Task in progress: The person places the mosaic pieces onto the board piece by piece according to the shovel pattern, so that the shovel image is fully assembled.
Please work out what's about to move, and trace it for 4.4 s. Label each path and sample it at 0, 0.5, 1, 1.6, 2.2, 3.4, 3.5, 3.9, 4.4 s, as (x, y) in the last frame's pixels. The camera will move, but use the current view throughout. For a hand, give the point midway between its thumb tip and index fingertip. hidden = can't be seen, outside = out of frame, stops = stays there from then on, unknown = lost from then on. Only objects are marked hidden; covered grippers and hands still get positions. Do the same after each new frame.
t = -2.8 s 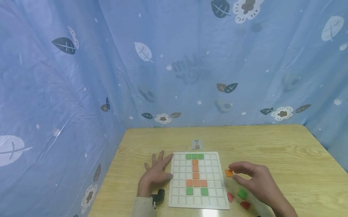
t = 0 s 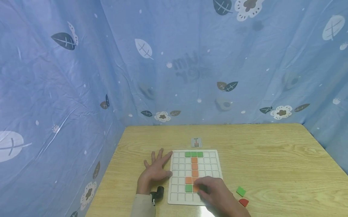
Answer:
right hand: (197, 190) (197, 191) (200, 188) (221, 184) (238, 187) (242, 192) stops

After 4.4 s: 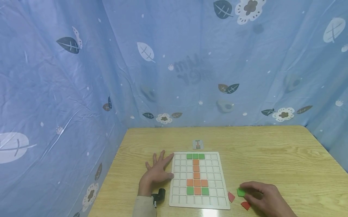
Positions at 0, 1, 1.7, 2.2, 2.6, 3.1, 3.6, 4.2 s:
green square tile: (241, 192) (229, 190) (210, 191) (201, 197) (199, 199) stops
right hand: (243, 196) (232, 191) (213, 192) (205, 199) (200, 202) stops

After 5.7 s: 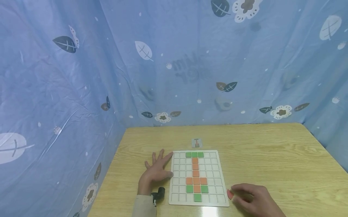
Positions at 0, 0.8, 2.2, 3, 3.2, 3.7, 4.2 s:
red quarter-circle tile: (230, 195) (230, 195) (222, 189) (204, 188) (200, 188) (193, 193) (190, 196)
right hand: (233, 197) (228, 197) (223, 192) (206, 190) (202, 191) (193, 196) (190, 201)

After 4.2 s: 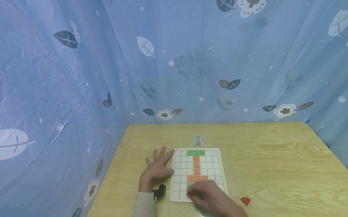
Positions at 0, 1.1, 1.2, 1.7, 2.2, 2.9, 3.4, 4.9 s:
right hand: (191, 199) (188, 195) (188, 195) (200, 195) (231, 198) (248, 204) (247, 204) (236, 203)

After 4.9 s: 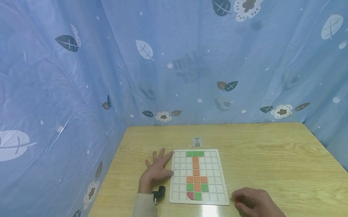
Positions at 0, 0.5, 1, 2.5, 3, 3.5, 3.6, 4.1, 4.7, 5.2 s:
red quarter-circle tile: (239, 200) (229, 194) (215, 192) (206, 195) (205, 195) hidden hidden hidden hidden (205, 195)
right hand: (235, 203) (226, 196) (213, 195) (202, 200) (202, 199) (203, 197) (203, 197) (204, 197) (204, 196) (209, 189)

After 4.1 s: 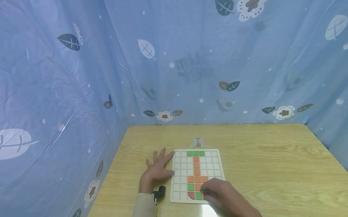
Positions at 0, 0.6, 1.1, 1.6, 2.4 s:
left hand: (174, 164) (174, 163) (174, 163) (174, 163) (183, 161)
right hand: (204, 197) (205, 197) (210, 190) (212, 187) (215, 186)

